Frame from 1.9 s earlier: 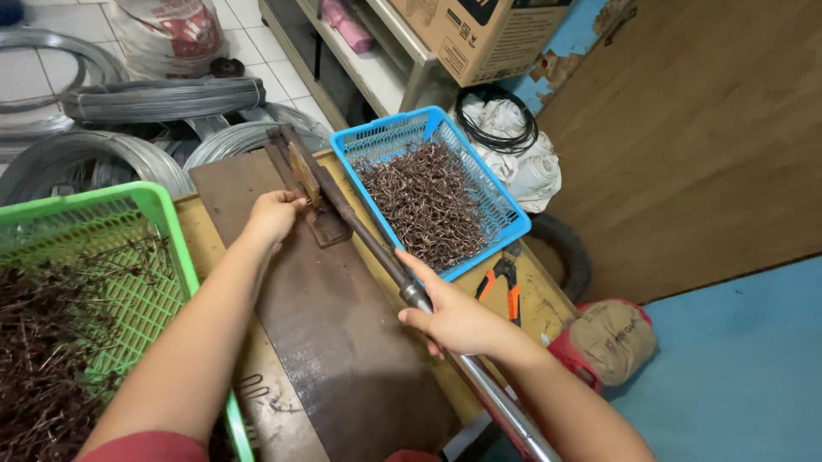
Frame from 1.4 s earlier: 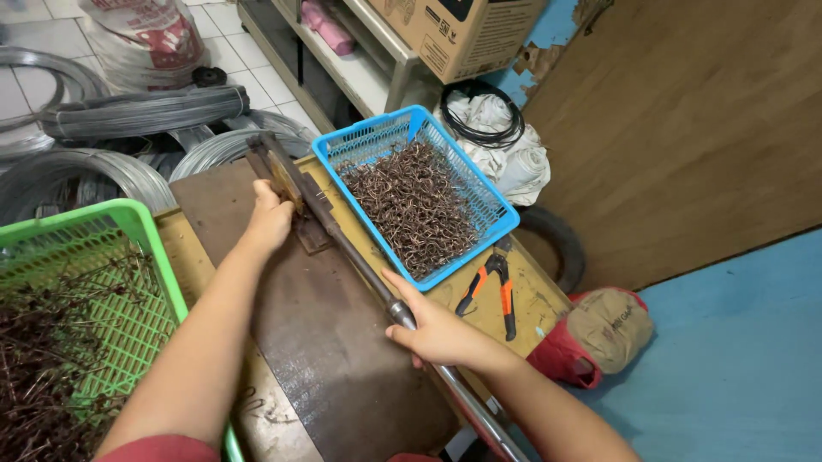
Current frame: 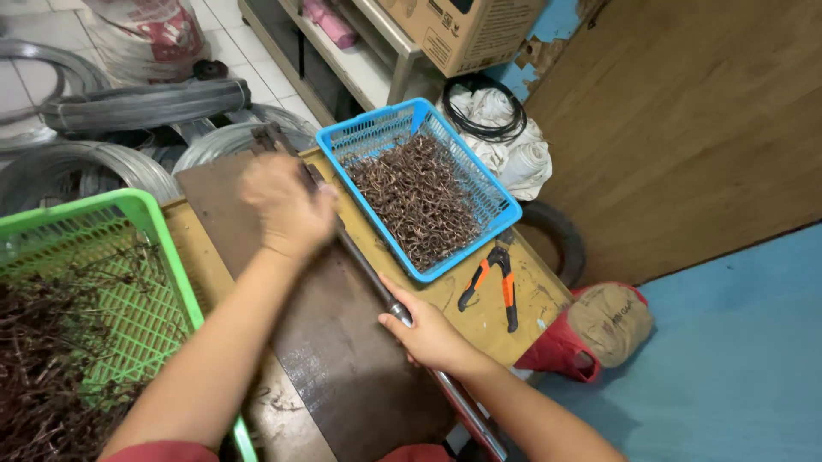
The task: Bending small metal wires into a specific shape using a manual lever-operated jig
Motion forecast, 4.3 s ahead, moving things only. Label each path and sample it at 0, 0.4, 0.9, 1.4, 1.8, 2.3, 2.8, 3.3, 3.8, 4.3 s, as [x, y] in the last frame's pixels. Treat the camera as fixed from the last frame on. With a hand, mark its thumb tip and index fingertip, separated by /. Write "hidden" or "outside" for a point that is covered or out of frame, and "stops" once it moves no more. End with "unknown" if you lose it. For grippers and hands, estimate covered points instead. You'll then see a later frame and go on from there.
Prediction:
long steel jig lever: [398, 312] [395, 308] [399, 309] [398, 315] [397, 317] [396, 315] [390, 318] [398, 309] [406, 290] [399, 315]
small copper-colored wire loop: hidden [302, 209] [302, 209] [302, 209] [302, 209] [302, 209] [299, 210] [297, 211] [314, 230] [262, 245]
left hand: [328, 186]/[288, 160] [439, 260]/[427, 229] [442, 276]/[445, 233] [443, 282]/[440, 236] [440, 284]/[445, 239] [440, 284]/[441, 236] [293, 210]/[272, 195] [289, 211]/[289, 211] [302, 230]/[305, 228] [241, 246]/[240, 246]
right hand: [382, 322]/[377, 282] [379, 320]/[388, 294] [379, 330]/[388, 308] [381, 326]/[385, 313] [383, 324]/[387, 305] [382, 324]/[383, 316] [375, 327]/[391, 327] [383, 324]/[393, 302] [395, 311]/[396, 276] [386, 330]/[392, 297]

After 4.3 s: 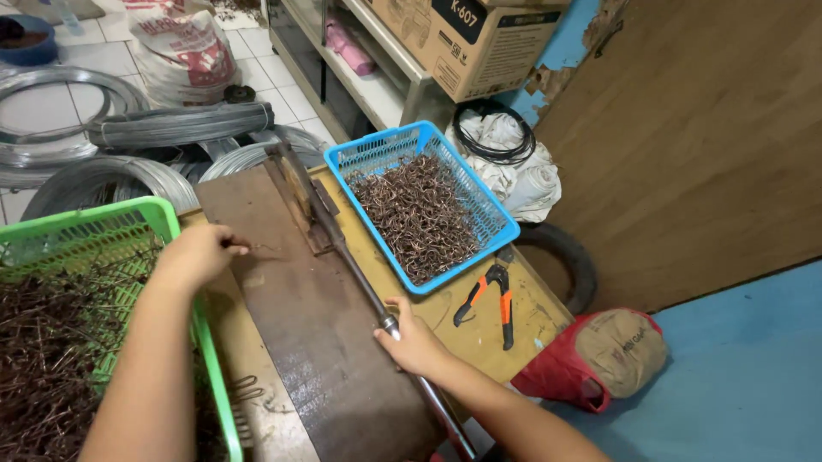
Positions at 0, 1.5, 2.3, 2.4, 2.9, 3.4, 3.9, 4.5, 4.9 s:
long steel jig lever: [389, 323] [388, 325] [393, 323] [391, 322] [391, 320] [390, 318] [381, 263] [384, 290] [384, 317]
small copper-colored wire loop: hidden hidden [120, 296] [124, 300] [139, 306] [167, 289] [269, 227] [281, 221] [288, 217]
left hand: [244, 251]/[243, 251] [171, 376]/[173, 353] [138, 303]/[147, 286] [128, 298]/[147, 285] [125, 300]/[142, 297] [156, 289]/[160, 284] [266, 233]/[262, 229] [292, 213]/[288, 203] [279, 213]/[273, 199]
right hand: [375, 337]/[384, 305] [368, 334]/[370, 285] [371, 331]/[375, 283] [370, 330]/[374, 282] [371, 330]/[375, 281] [374, 326]/[375, 286] [368, 277]/[377, 222] [369, 314]/[377, 251] [368, 327]/[373, 281]

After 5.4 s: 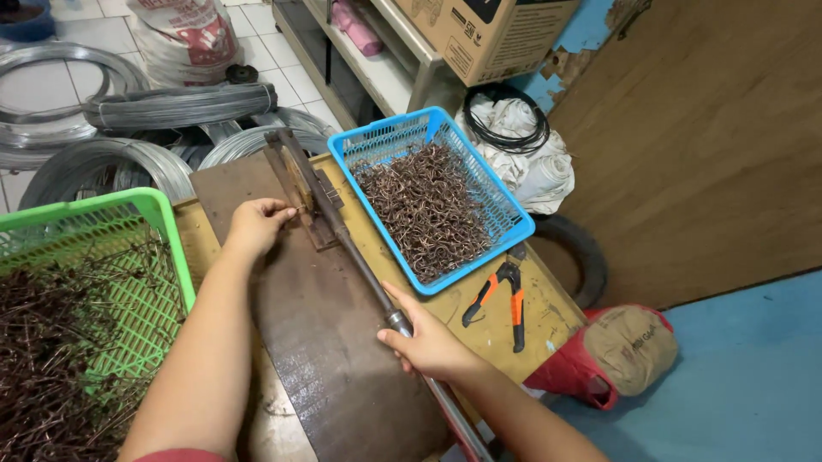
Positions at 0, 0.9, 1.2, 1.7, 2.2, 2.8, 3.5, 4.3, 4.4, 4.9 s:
long steel jig lever: [397, 320] [395, 318] [395, 320] [391, 323] [392, 324] [394, 323] [395, 325] [409, 306] [407, 305] [402, 326]
small copper-colored wire loop: [302, 210] [310, 213] [313, 213] [313, 213] [313, 213] [313, 213] [311, 218] [309, 222] [316, 231] [280, 254]
left hand: [294, 211]/[296, 211] [424, 255]/[415, 205] [424, 255]/[418, 206] [420, 258]/[416, 209] [418, 256]/[415, 205] [413, 251]/[411, 206] [300, 218]/[275, 192] [302, 222]/[304, 218] [307, 230]/[309, 226] [270, 252]/[265, 254]
right hand: [382, 334]/[384, 281] [369, 330]/[386, 329] [369, 331]/[390, 331] [367, 333]/[384, 335] [368, 329]/[387, 334] [373, 327]/[391, 335] [380, 328]/[391, 337] [395, 323]/[403, 272] [392, 321]/[397, 270] [389, 337]/[398, 292]

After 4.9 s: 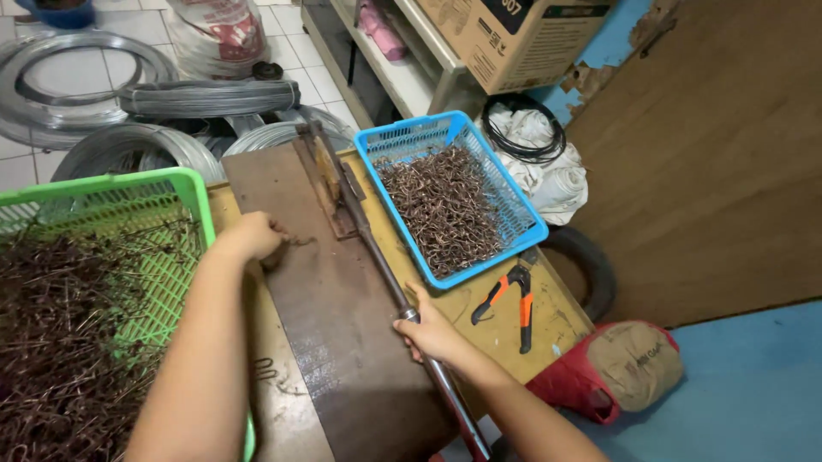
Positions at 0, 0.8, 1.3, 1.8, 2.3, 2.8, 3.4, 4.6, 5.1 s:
long steel jig lever: [410, 316] [406, 315] [405, 315] [407, 315] [408, 315] [409, 314] [408, 316] [411, 282] [410, 293]
small copper-colored wire loop: hidden hidden hidden hidden [184, 299] [155, 269] [213, 227] [304, 202] [316, 193]
left hand: [288, 237]/[283, 239] [263, 209]/[253, 203] [214, 314]/[181, 281] [200, 357]/[198, 335] [188, 298]/[185, 300] [144, 271]/[150, 263] [178, 233]/[180, 222] [282, 200]/[272, 204] [301, 194]/[295, 196]
right hand: [397, 325]/[408, 284] [394, 324]/[400, 288] [394, 324]/[400, 284] [395, 324]/[400, 284] [397, 324]/[402, 284] [397, 323]/[401, 285] [394, 326]/[399, 281] [400, 298]/[405, 246] [398, 309]/[406, 257]

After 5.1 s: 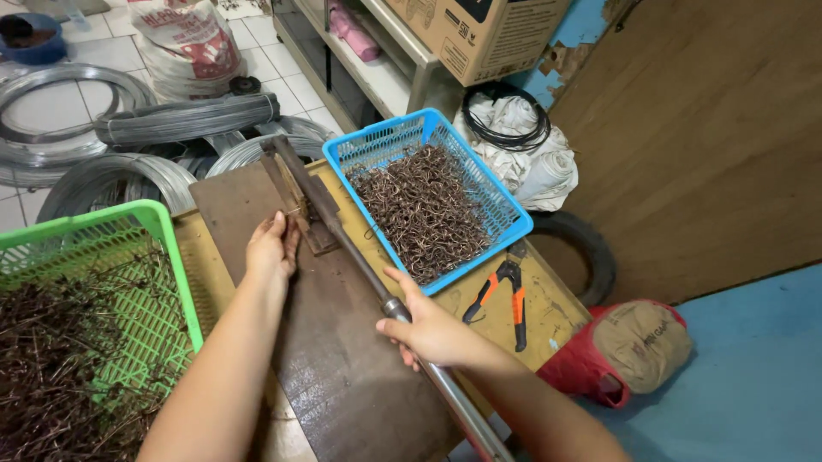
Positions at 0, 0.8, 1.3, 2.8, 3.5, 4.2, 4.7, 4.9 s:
long steel jig lever: [394, 309] [392, 325] [391, 322] [393, 328] stops
left hand: [281, 212]/[275, 215] [301, 208]/[296, 211] [385, 224]/[366, 191] [429, 283]/[430, 235] [367, 244]/[370, 219] [293, 212]/[293, 211] stops
right hand: [383, 329]/[388, 271] [376, 338]/[382, 292] [376, 334]/[380, 298] [380, 334]/[385, 330] [372, 334]/[392, 337] [374, 334]/[393, 339] [376, 334]/[396, 337] [374, 336]/[389, 317]

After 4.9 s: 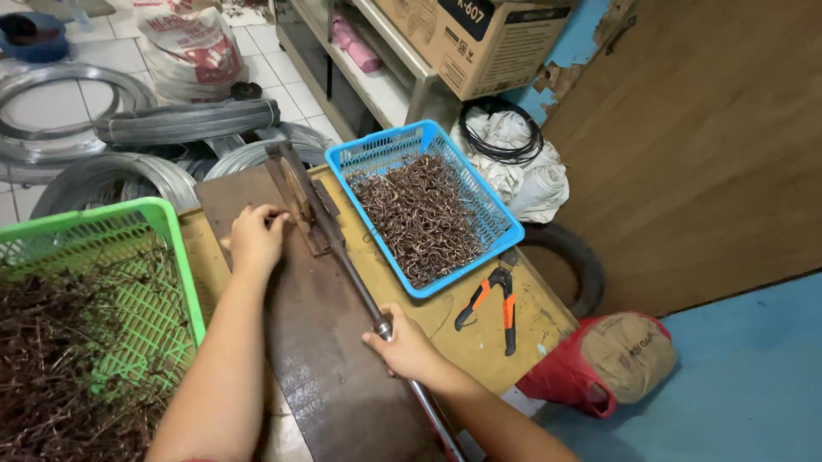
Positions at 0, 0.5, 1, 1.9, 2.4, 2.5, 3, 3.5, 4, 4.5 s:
long steel jig lever: [383, 329] [390, 298] [390, 297] [390, 317] [382, 325] stops
small copper-colored wire loop: [294, 219] [296, 223] [303, 244] [283, 271] hidden hidden hidden hidden hidden hidden
left hand: [284, 214]/[285, 214] [284, 226]/[285, 221] [289, 244]/[292, 245] [268, 276]/[260, 268] [269, 179]/[269, 167] [257, 201]/[254, 190] [131, 304]/[102, 275] [192, 369]/[158, 347] [148, 349]/[153, 352] [149, 288]/[149, 282]
right hand: [364, 334]/[378, 317] [378, 313]/[379, 279] [377, 312]/[384, 272] [379, 331]/[384, 293] [374, 339]/[375, 304] [373, 340]/[375, 303] [363, 336]/[364, 283] stops

